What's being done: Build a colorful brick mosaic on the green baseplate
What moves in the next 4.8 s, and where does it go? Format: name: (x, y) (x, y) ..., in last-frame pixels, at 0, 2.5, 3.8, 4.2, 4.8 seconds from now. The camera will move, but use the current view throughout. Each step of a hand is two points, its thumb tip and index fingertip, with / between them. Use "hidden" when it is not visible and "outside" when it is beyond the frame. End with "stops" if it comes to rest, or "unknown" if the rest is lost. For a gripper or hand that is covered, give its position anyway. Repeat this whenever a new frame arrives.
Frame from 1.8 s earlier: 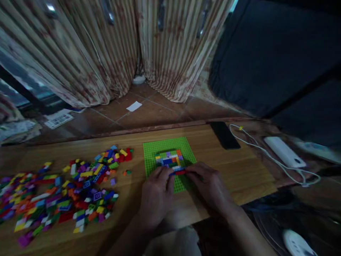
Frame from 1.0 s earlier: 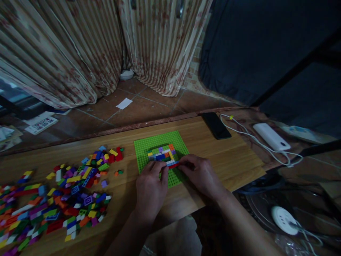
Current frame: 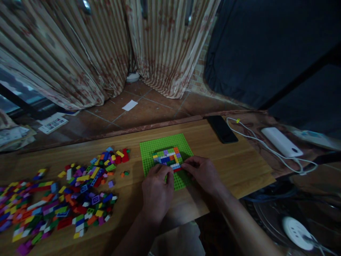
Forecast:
right hand: (182, 164)/(183, 167) (119, 205)/(118, 200) (107, 241)/(104, 241) (127, 200)/(127, 197) (124, 165)/(114, 154)

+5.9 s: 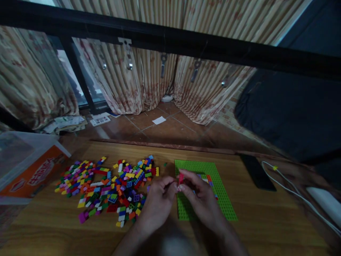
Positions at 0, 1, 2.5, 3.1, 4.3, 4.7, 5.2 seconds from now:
long red brick: (181, 178) (215, 176) (193, 178) stops
left hand: (179, 183)/(180, 193) (157, 178)/(158, 178) (186, 180)/(187, 174) (188, 180)/(187, 173) (185, 174)/(186, 171) (185, 175)/(186, 171) (164, 163)/(168, 161)
right hand: (180, 186)/(178, 172) (220, 177)/(219, 176) (202, 179)/(197, 173) (201, 176)/(200, 171) (209, 170)/(205, 169) (223, 167)/(217, 169) (214, 170)/(209, 172)

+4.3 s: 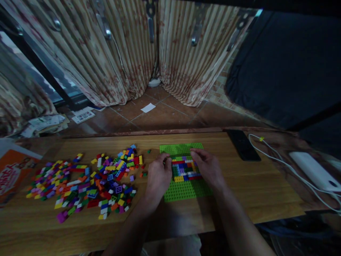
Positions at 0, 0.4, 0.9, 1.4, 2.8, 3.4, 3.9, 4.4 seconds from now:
flat red plate piece: (136, 161) (136, 161) (136, 161) (136, 161) (192, 162) (190, 167) stops
left hand: (169, 160)/(170, 156) (167, 160)/(169, 156) (139, 152)/(144, 150) (72, 150)/(86, 150) (174, 177)/(178, 166) (193, 188)/(191, 168) stops
right hand: (192, 152)/(189, 151) (205, 147)/(200, 149) (194, 151)/(191, 154) (144, 174)/(140, 171) (193, 165)/(190, 159) (196, 169)/(191, 161) (197, 161)/(194, 158) (191, 162)/(195, 155)

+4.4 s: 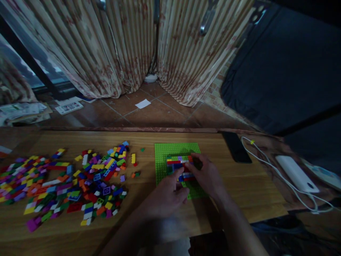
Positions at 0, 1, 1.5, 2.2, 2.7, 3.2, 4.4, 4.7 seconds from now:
yellow brick: (133, 159) (133, 159) (133, 159) (139, 157) (144, 156) (178, 165) hidden hidden
left hand: (190, 190)/(185, 169) (188, 191)/(186, 171) (164, 167)/(170, 174) (110, 158)/(119, 160) (135, 159)/(138, 151) (173, 166)/(177, 167) (180, 166)/(181, 167) (180, 166)/(181, 169)
right hand: (187, 163)/(190, 155) (192, 157)/(192, 155) (179, 158)/(179, 154) (128, 162)/(124, 162) (147, 160)/(143, 148) (188, 159)/(185, 154) (186, 160)/(189, 156) (186, 160)/(189, 156)

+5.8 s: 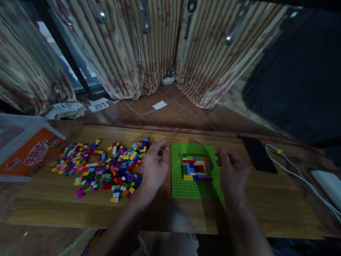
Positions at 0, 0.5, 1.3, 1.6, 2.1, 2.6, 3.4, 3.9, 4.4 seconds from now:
left hand: (167, 149)/(168, 142) (142, 138)/(145, 135) (111, 135)/(114, 132) (100, 135)/(103, 133) (85, 136)/(90, 133) (69, 139)/(77, 136) (52, 142)/(61, 138) (56, 141)/(64, 138) (59, 141)/(66, 138)
right hand: (221, 150)/(217, 153) (185, 165)/(181, 165) (155, 169)/(151, 166) (147, 165)/(145, 161) (140, 167)/(137, 164) (141, 168)/(137, 165) (107, 208)/(101, 199) (122, 188)/(128, 165) (128, 172)/(131, 153)

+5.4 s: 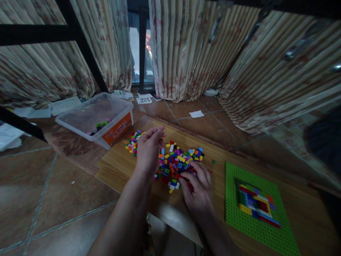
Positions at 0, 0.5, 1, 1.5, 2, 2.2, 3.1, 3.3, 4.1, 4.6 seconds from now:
left hand: (165, 131)/(165, 129) (169, 131)/(167, 129) (184, 137)/(182, 134) (172, 132)/(171, 131) (170, 133)/(170, 131) (170, 133)/(170, 130) (170, 133)/(170, 131) (171, 133)/(171, 131) stops

